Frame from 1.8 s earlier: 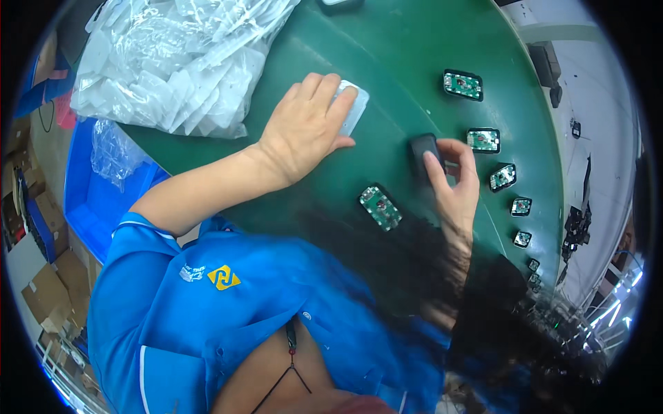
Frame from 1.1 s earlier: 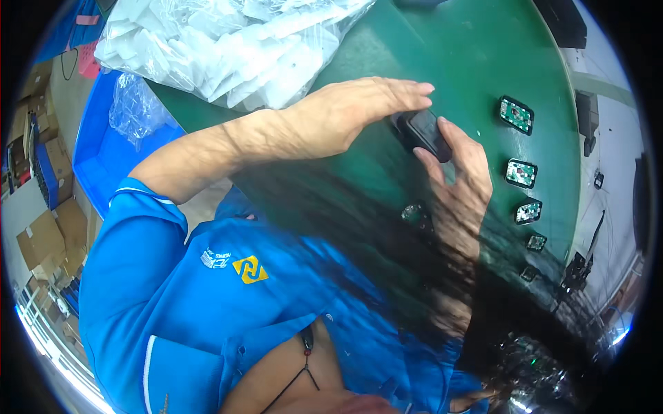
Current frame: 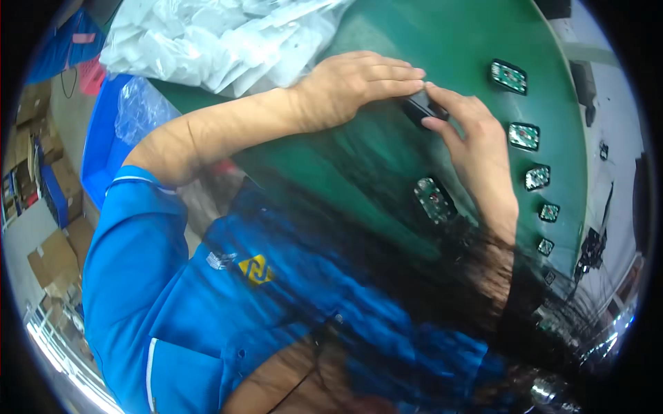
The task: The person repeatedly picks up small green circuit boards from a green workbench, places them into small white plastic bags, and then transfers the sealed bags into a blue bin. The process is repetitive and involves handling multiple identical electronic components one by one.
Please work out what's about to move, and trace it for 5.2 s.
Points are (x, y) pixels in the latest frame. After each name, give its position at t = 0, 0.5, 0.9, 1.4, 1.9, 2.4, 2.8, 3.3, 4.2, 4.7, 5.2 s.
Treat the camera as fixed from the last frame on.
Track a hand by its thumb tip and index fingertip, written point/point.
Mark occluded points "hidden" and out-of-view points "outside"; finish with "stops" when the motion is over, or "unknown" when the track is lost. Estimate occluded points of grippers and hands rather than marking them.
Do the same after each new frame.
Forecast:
translucent white plastic cover: hidden (433, 98) (461, 41) (447, 13) outside stops
black housing with green circuit board: (424, 108) (433, 106) (461, 47) (453, 32) (441, 11) stops
translucent white plastic cover: hidden hidden hidden hidden hidden hidden hidden (439, 207) (447, 175) (442, 171) (439, 169)
small black plastic button: hidden hidden hidden hidden hidden hidden (481, 202) (435, 207) (440, 177) (434, 174) (427, 172)
left hand: (379, 92)/(417, 84) (403, 108)/(431, 82) (446, 41)/(434, 35) (433, 10)/outside (284, 46)/(275, 31) (268, 14)/(272, 2) (180, 32)/(194, 18) (419, 199)/(445, 200) (431, 181)/(431, 179) (422, 179)/(422, 174) (419, 179)/(419, 174)
right hand: (431, 120)/(433, 89) (444, 109)/(445, 86) (519, 108)/(513, 94) (472, 244)/(484, 240) (493, 244)/(496, 245) (502, 230)/(500, 230) (484, 205)/(484, 206) (438, 217)/(445, 216) (439, 190)/(447, 192) (432, 184)/(442, 185) (429, 183)/(437, 181)

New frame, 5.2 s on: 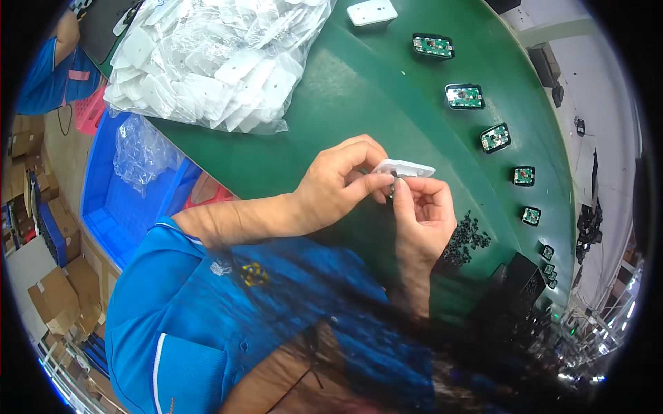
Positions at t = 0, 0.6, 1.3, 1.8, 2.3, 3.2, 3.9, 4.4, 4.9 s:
black housing with green circuit board: (433, 46) (433, 46) (433, 46) (433, 46) (439, 53) (412, 126) (411, 101) (410, 85) (407, 48)
translucent white plastic cover: (404, 169) (396, 174) (390, 178) (374, 116) (374, 115) (382, 118) (397, 93) (407, 76) (405, 39)
small black plastic button: (394, 174) hidden hidden (371, 110) hidden hidden hidden hidden hidden
left hand: (387, 180)/(387, 176) (383, 181)/(381, 179) (377, 181)/(373, 180) (357, 97)/(363, 97) (374, 127)/(371, 91) (358, 115)/(387, 93) (347, 136)/(378, 111) (392, 85)/(389, 66) (402, 22)/(394, 25)
right hand: (397, 183)/(405, 181) (392, 186)/(410, 172) (383, 185)/(391, 178) (410, 100)/(424, 88) (437, 74)/(459, 57) (422, 144)/(428, 115) (404, 140)/(392, 113) (435, 84)/(433, 71) (483, 234)/(491, 226)

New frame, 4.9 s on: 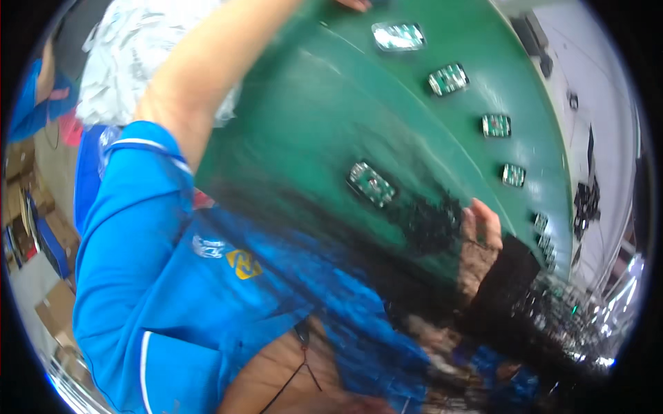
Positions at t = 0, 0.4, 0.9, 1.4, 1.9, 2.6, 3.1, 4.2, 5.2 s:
black housing with green circuit board: (350, 20) outside outside outside outside outside outside outside hidden
black housing with green circuit board: (398, 37) (398, 37) (398, 37) (398, 37) (398, 37) (398, 37) (398, 37) (398, 37) (346, 4)
translucent white plastic cover: (346, 11) outside outside outside outside outside outside outside hidden
translucent white plastic cover: hidden hidden hidden (187, 205) (264, 220) (312, 153) (313, 156) (311, 174) (270, 93)
left hand: outside outside (161, 64)/(157, 53) (246, 143)/(252, 121) (328, 177)/(334, 164) (329, 161)/(344, 137) (324, 167)/(334, 153) (327, 175)/(328, 164) (321, 72)/(317, 50)
right hand: (465, 213)/(474, 204) (435, 219)/(441, 213) (461, 210)/(462, 210) (390, 164)/(388, 170) (355, 170)/(360, 162) (368, 161)/(377, 157) (351, 165)/(359, 160) (341, 173)/(361, 170) (360, 29)/outside

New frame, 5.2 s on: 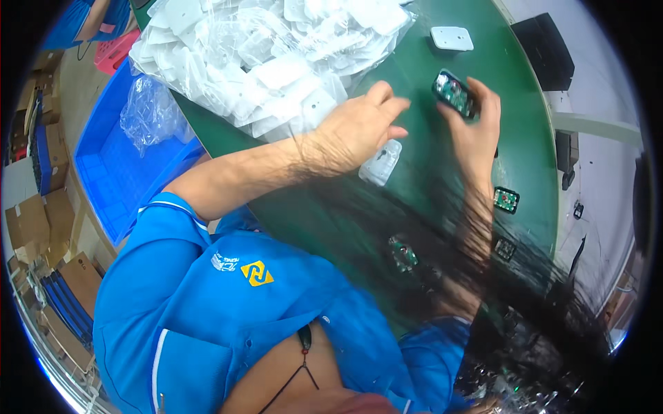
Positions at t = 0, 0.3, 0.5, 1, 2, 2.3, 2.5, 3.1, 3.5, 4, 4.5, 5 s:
black housing with green circuit board: (454, 93) (428, 198) (418, 239) (400, 240) (446, 210) (441, 214) (438, 218) (422, 194) (411, 180) (395, 159) (411, 135) (425, 113)
translucent white plastic cover: (380, 162) (380, 162) (380, 162) (380, 162) (392, 143) (408, 159) (399, 166) (395, 166) (393, 166) (390, 167) (405, 134) (419, 103)
left hand: (399, 135)/(404, 113) (408, 185)/(429, 147) (397, 217)/(425, 177) (382, 243)/(418, 202) (375, 175)/(388, 139) (378, 158)/(399, 149) (375, 151)/(402, 143) (353, 152)/(398, 148) (359, 169)/(394, 147) (363, 142)/(400, 141) (357, 152)/(394, 150) (406, 110)/(403, 91)
right hand: (442, 107)/(467, 82) (416, 201)/(457, 168) (422, 216)/(435, 212) (411, 236)/(414, 230) (440, 224)/(452, 210) (445, 229)/(457, 203) (445, 228)/(456, 199) (399, 181)/(403, 152) (404, 178)/(404, 149) (414, 169)/(415, 143) (407, 178)/(408, 152) (460, 112)/(468, 90)

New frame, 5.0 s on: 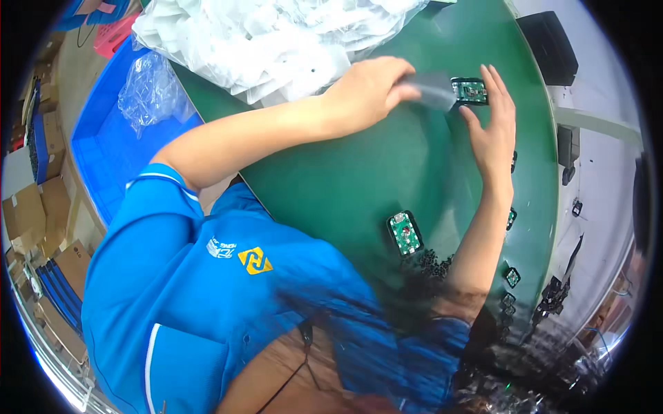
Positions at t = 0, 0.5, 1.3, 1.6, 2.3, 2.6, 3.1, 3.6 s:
black housing with green circuit board: (433, 97) (458, 71) (448, 59) (448, 59) (448, 59) (448, 59) (448, 59) hidden
black housing with green circuit board: (469, 91) (476, 151) (412, 242) (407, 234) (400, 243) (408, 213) (415, 180) (418, 181)
translucent white plastic cover: (427, 87) (461, 64) (452, 50) (452, 50) (452, 50) (452, 50) (452, 50) hidden
left hand: (414, 93)/(411, 75) (453, 61)/(436, 52) (412, 224)/(428, 209) (395, 245)/(428, 188) (373, 252)/(418, 221) (385, 204)/(392, 189) (293, 52)/(302, 37) (250, 64)/(271, 38)
right hand: (466, 100)/(476, 79) (465, 156)/(488, 146) (415, 238)/(430, 237) (418, 223)/(428, 228) (396, 244)/(418, 218) (392, 225)/(408, 190) (423, 177)/(438, 167) (456, 280)/(462, 281)

